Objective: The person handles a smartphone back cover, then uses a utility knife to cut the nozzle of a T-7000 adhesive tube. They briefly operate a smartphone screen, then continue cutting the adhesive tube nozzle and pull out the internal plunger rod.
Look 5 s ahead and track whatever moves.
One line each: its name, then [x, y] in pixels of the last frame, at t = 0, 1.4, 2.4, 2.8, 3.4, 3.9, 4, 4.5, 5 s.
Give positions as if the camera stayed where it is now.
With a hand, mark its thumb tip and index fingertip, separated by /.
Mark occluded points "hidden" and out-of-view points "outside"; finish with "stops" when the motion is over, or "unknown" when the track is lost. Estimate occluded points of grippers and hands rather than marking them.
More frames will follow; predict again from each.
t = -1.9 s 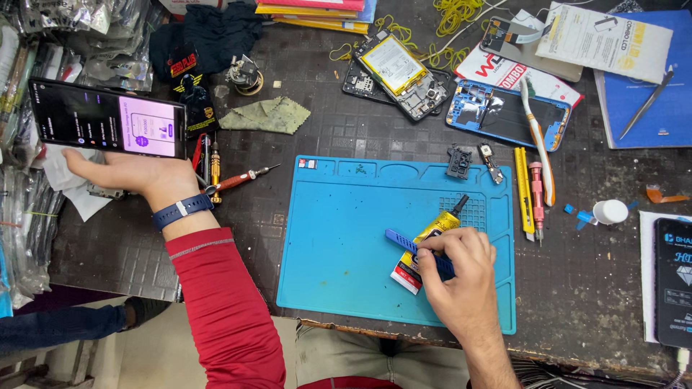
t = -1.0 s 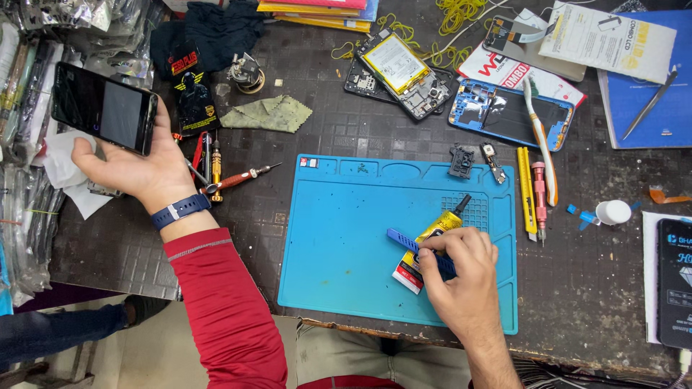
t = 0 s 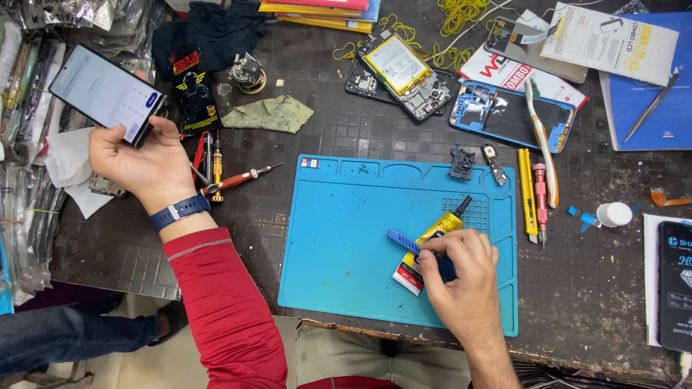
left hand: [112, 123]/[107, 79] [133, 122]/[111, 82] [114, 112]/[117, 85] [131, 116]/[124, 86] [127, 116]/[122, 85] [146, 103]/[109, 91] [151, 104]/[108, 91] [147, 104]/[112, 88] [125, 103]/[102, 88]

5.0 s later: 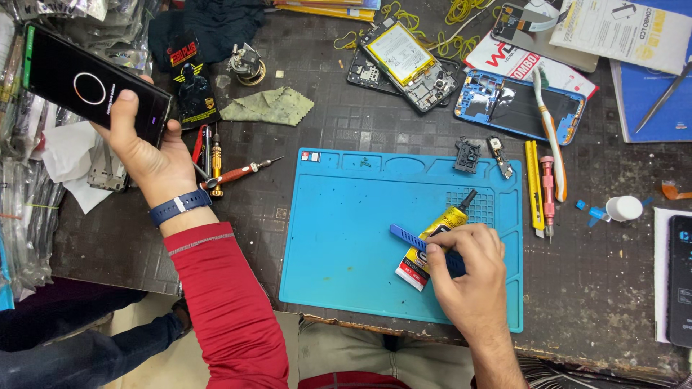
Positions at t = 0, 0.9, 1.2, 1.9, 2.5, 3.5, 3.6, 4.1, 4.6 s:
black smartphone with lit screen: [97, 86] [96, 88] [83, 85] hidden hidden hidden hidden hidden hidden
blue plastic utility knife: [425, 245] [424, 247] [425, 246] [426, 246] [428, 245] [431, 248] [432, 249] [453, 260] [435, 280]
left hand: [122, 95]/[98, 79] [100, 112]/[112, 84] [81, 118]/[95, 84] outside outside [117, 151]/[166, 147] [327, 141]/[336, 141] [472, 226]/[461, 197] [465, 226]/[444, 208]
right hand: [432, 248]/[435, 246] [432, 248]/[433, 247] [432, 249]/[434, 247] [429, 248]/[433, 245] [430, 247]/[433, 244] [453, 240]/[457, 240] [454, 241]/[460, 240] [465, 242]/[471, 243] [434, 288]/[441, 272]

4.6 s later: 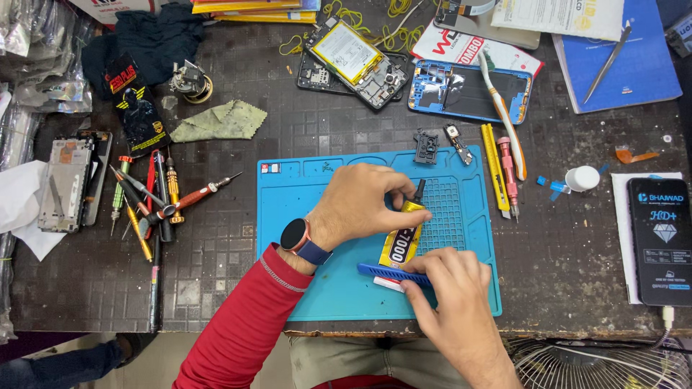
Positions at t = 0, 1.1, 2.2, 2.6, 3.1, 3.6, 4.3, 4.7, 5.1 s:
blue plastic utility knife: [404, 277] [400, 253] [394, 246] [413, 285] [411, 247] [411, 279] [413, 249] [407, 261] [395, 267]
right hand: [405, 284]/[409, 268] [410, 262]/[406, 249] [396, 254]/[397, 249] [414, 294]/[415, 280] [413, 259]/[416, 255] [420, 288]/[416, 274] [420, 263]/[418, 249] [411, 272]/[411, 259] [399, 275]/[399, 265]

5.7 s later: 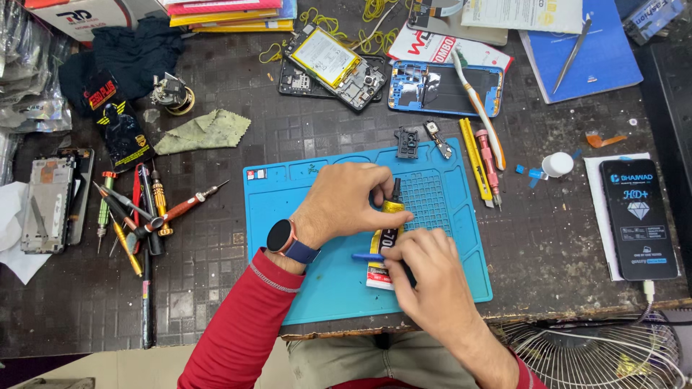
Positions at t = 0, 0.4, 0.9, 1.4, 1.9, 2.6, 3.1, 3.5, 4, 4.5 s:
blue plastic utility knife: [386, 258] [383, 254] [398, 252] [506, 201] [522, 195] stops
yellow T-7000 adhesive tube: [386, 240] [386, 237] [388, 237] [402, 208] [436, 216] [407, 244] [410, 241] [407, 239] [406, 239] [400, 234]
left hand: [408, 219]/[378, 201] [408, 218]/[379, 200] [409, 217]/[379, 199] [389, 183]/[377, 164] [392, 197]/[392, 206] [406, 210]/[405, 210] [406, 202]/[409, 206] [402, 207]/[408, 200] [406, 205]/[412, 202] [404, 212]/[415, 196]
right hand: [390, 266]/[390, 257] [384, 260]/[388, 254] [405, 261]/[403, 249] [505, 206]/[519, 194] [471, 202]/[468, 198] [420, 210]/[420, 203] [423, 210]/[415, 198] [419, 216]/[412, 197] [422, 217]/[419, 197] [420, 214]/[419, 200]

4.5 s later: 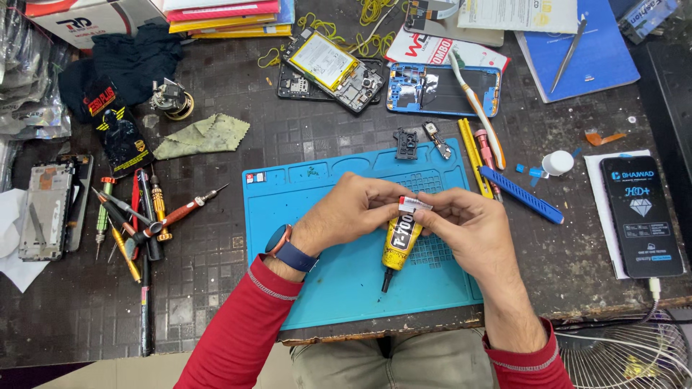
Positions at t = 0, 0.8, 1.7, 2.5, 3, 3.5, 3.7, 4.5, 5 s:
yellow T-7000 adhesive tube: [401, 234] [398, 235] [402, 236] [406, 231] [408, 238] [412, 228] [411, 231] [420, 220] [416, 219]
left hand: [405, 212]/[416, 196] [405, 206]/[414, 199] [408, 203]/[404, 198] [414, 200]/[414, 190] [420, 206]/[421, 194] [417, 197]/[416, 186] [420, 201]/[418, 188] [427, 196]/[421, 189] [419, 193]/[421, 190]
right hand: [421, 214]/[420, 200] [420, 213]/[418, 207] [421, 212]/[422, 210] [426, 205]/[430, 203] [428, 204]/[430, 204] [435, 196]/[435, 194] [434, 199]/[434, 200] [442, 197]/[445, 191] [439, 199]/[440, 198]

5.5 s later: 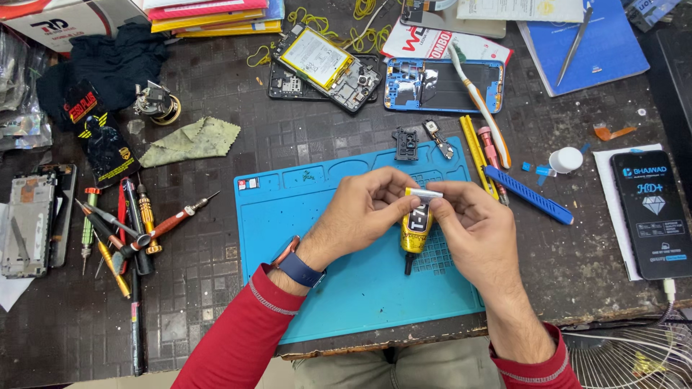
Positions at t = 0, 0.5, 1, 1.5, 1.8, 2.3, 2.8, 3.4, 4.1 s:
yellow T-7000 adhesive tube: [416, 224] [412, 231] [415, 234] [420, 241] [417, 234] [416, 235] [423, 268] [425, 259] [430, 233]
left hand: [415, 202]/[416, 192] [411, 204]/[413, 196] [410, 209]/[415, 199] [420, 214]/[411, 213] [423, 212]/[419, 205] [421, 210]/[423, 208] [442, 251]/[437, 248] [441, 240]/[438, 238] [436, 220]/[432, 217]
right hand: [433, 200]/[429, 188] [429, 205]/[427, 201] [426, 208]/[425, 199] [427, 211]/[425, 209] [434, 206]/[433, 204] [440, 208]/[443, 212] [418, 129]/[417, 122] [361, 40]/[364, 32] [406, 99]/[414, 91]

